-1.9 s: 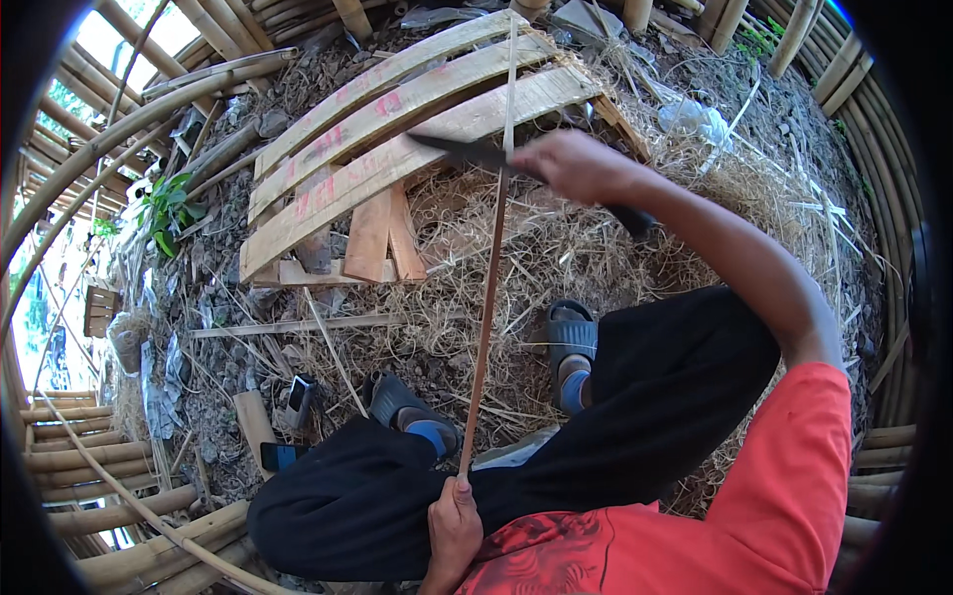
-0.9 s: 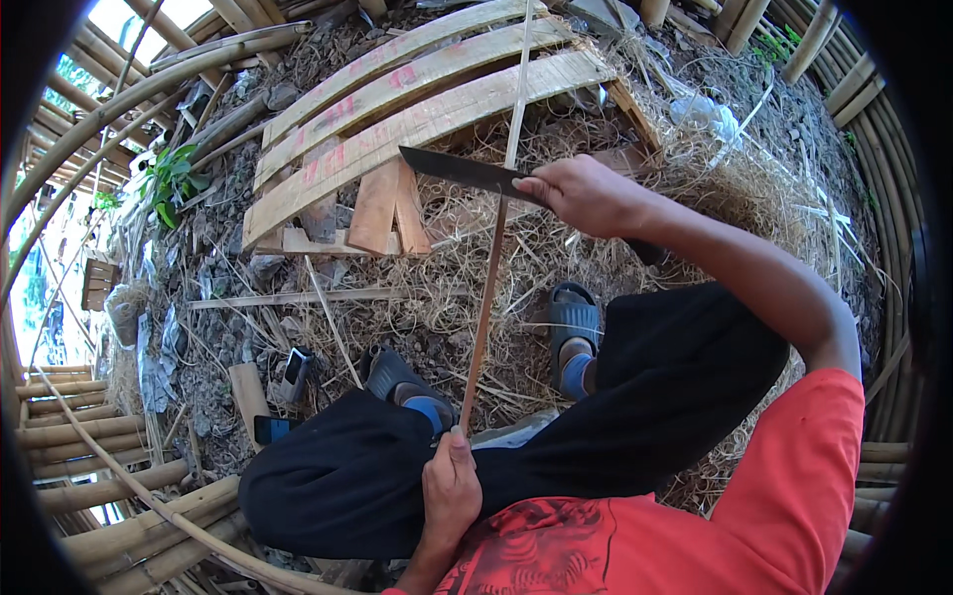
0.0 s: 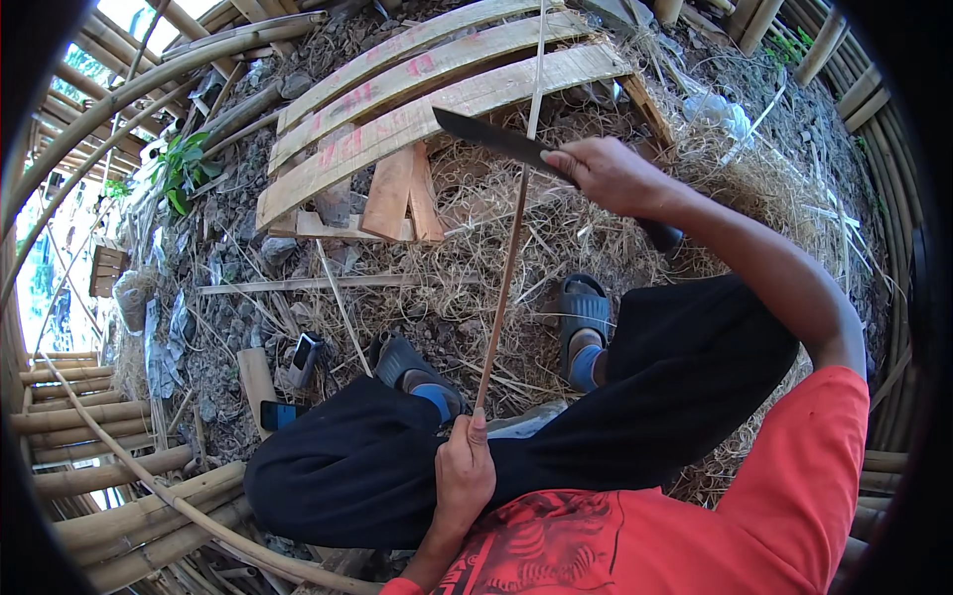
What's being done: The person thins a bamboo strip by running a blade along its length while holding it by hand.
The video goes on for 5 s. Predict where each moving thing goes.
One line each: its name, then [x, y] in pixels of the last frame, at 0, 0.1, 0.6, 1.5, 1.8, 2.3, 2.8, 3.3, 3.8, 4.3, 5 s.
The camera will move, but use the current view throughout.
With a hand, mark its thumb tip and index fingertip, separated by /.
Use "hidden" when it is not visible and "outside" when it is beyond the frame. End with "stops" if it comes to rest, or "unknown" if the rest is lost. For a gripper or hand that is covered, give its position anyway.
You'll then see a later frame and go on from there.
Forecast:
dark-bladed machete: [548, 159] [535, 174] [512, 183] [511, 206] [510, 205] [505, 222] [501, 190] [492, 182] [481, 233] [479, 235] [474, 280]
long thin bamboo strip: [518, 216] [514, 218] [513, 222] [503, 230] [502, 229] [499, 241] [503, 241] [498, 255] [493, 272] [485, 274] [483, 259]
left hand: [477, 412]/[480, 438] [476, 411]/[481, 436] [484, 404]/[483, 423] [496, 352]/[493, 366] [496, 350]/[492, 368] [499, 344]/[496, 358] [505, 375]/[515, 366] [477, 388]/[488, 428] [476, 376]/[488, 420] [475, 363]/[489, 405] [471, 364]/[484, 405]
right hand: [546, 161]/[562, 177] [541, 167]/[555, 184] [524, 183]/[525, 199] [516, 202]/[537, 216] [515, 199]/[539, 218] [512, 218]/[536, 237] [510, 185]/[528, 200] [498, 185]/[512, 200] [489, 234]/[504, 241] [491, 235]/[509, 249] [488, 267]/[494, 272]

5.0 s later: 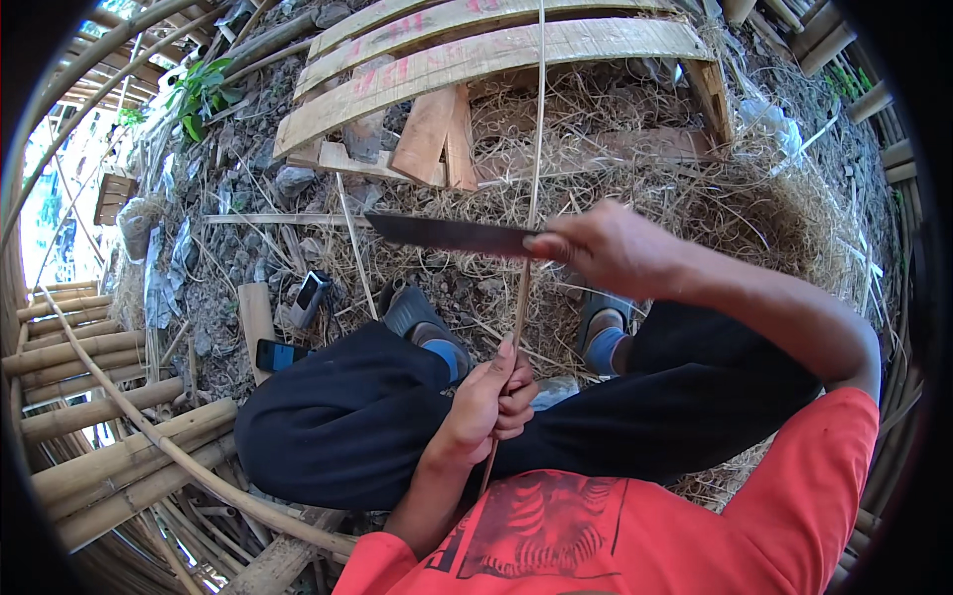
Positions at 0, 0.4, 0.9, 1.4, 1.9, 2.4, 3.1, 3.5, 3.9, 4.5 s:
dark-bladed machete: [521, 242] [552, 144] [541, 168] [540, 200] [535, 213] [531, 193] [523, 220] [524, 202] [532, 167] [525, 252]
long thin bamboo strip: [532, 220] [536, 228] [533, 228] [531, 230] [527, 236] [529, 235] [526, 245] [523, 242] [528, 243] [527, 232]
right hand: [542, 231]/[542, 237] [561, 143]/[579, 168] [556, 174]/[572, 191] [549, 198]/[572, 219] [544, 214]/[570, 237] [542, 190]/[560, 209] [531, 244]/[539, 251] [539, 202]/[543, 211] [543, 199]/[551, 211] [536, 248]/[550, 259]

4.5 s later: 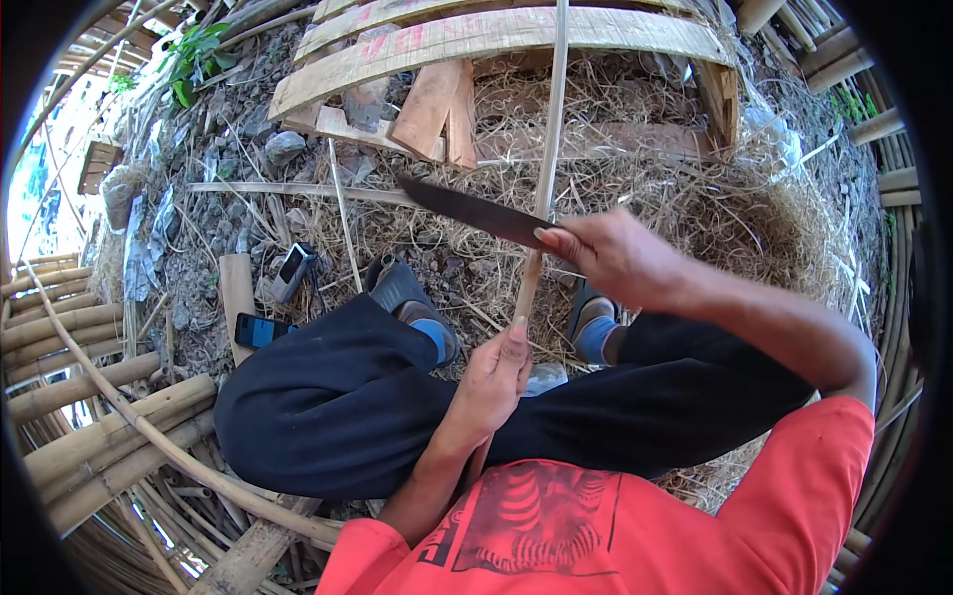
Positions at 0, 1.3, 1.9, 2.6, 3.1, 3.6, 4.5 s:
dark-bladed machete: [538, 234] [557, 159] [531, 254] [574, 130] [561, 152] [555, 167] [553, 173]
left hand: [519, 320]/[520, 359] [523, 311]/[525, 347] [521, 313]/[522, 347] [526, 323]/[521, 343] [524, 319]/[520, 339] [524, 316]/[522, 336] [527, 315]/[529, 343]
right hand: [551, 230]/[562, 242] [579, 167]/[565, 173] [569, 225]/[551, 223] [584, 151]/[581, 161] [568, 151]/[582, 177] [560, 202]/[561, 215] [570, 179]/[564, 188]

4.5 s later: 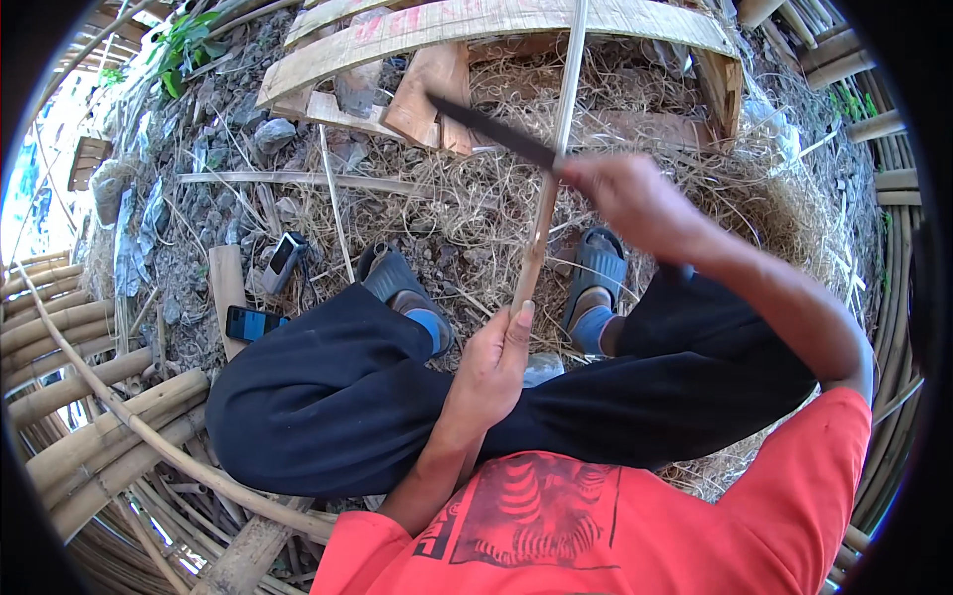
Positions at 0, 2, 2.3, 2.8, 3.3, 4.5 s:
dark-bladed machete: [554, 162] [557, 161] [541, 221] [543, 188] [575, 147] [562, 190]
long thin bamboo strip: [543, 217] [541, 219] [535, 239] [526, 226] [537, 218] [535, 213]
left hand: [526, 307]/[527, 336] [522, 305]/[513, 326] [522, 305]/[512, 329] [516, 323]/[513, 324] [491, 355]/[498, 377] [495, 348]/[489, 365]
right hand: [572, 168]/[564, 177] [564, 200]/[564, 211] [558, 217]/[555, 222] [555, 186]/[562, 216] [585, 138]/[580, 184] [578, 187]/[600, 209]

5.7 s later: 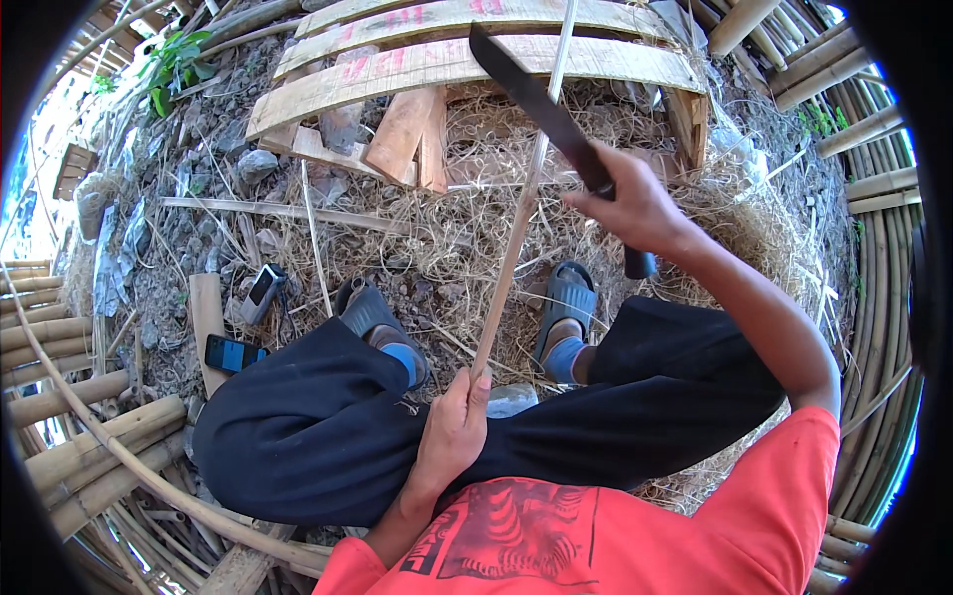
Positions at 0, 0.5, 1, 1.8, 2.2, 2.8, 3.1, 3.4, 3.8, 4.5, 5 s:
dark-bladed machete: [569, 138] [556, 189] [525, 215] [536, 183] [568, 122] [542, 195] [539, 194] [568, 139] [547, 180] [565, 145] [545, 197]
left hand: [486, 374]/[480, 388] [491, 371]/[485, 384] [489, 371]/[484, 385] [489, 370]/[482, 382] [494, 370]/[490, 381] [494, 369]/[493, 383] [495, 367]/[498, 385] [499, 367]/[502, 384] [497, 363]/[499, 383] [498, 363]/[501, 383] [499, 362]/[498, 392]
right hand: [574, 192]/[583, 169] [566, 210]/[578, 182] [578, 225]/[545, 205] [545, 184]/[575, 217] [579, 130]/[583, 177] [551, 195]/[578, 231] [550, 192]/[578, 231] [574, 154]/[583, 201] [559, 179]/[585, 218] [566, 166]/[583, 211] [568, 174]/[576, 217]

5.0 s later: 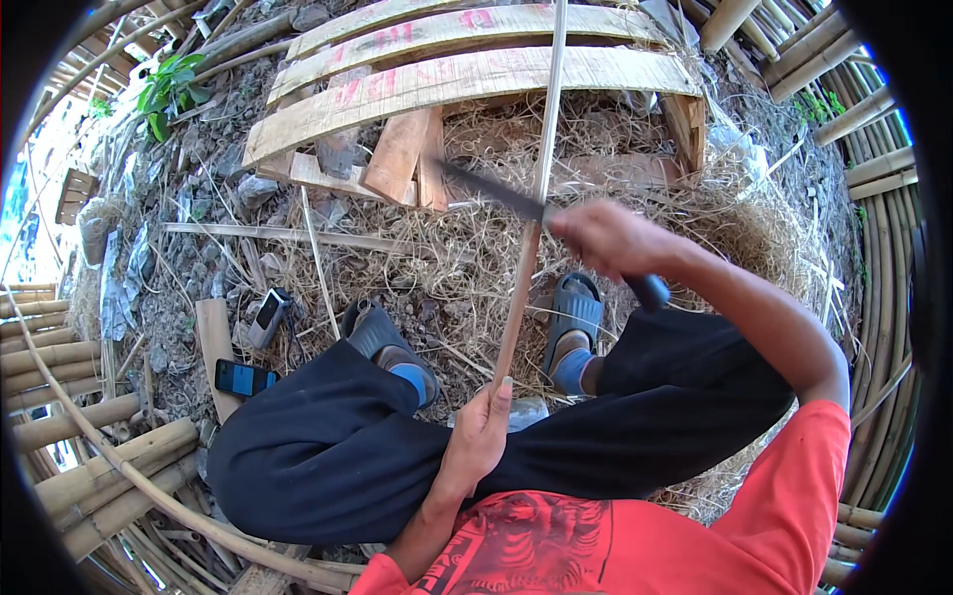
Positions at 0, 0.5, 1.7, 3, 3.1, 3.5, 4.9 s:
dark-bladed machete: [542, 214] [542, 221] [535, 239] [558, 177] [552, 214] [552, 212] [561, 172]
left hand: [504, 382]/[505, 410] [504, 383]/[508, 401] [498, 383]/[502, 410] [500, 385]/[503, 415] [502, 386]/[505, 411] [504, 388]/[501, 401] [503, 380]/[496, 392]
right hand: [564, 190]/[574, 232] [553, 206]/[577, 249] [549, 238]/[561, 253] [566, 181]/[576, 212] [563, 208]/[589, 241] [563, 200]/[590, 235] [567, 194]/[590, 235]

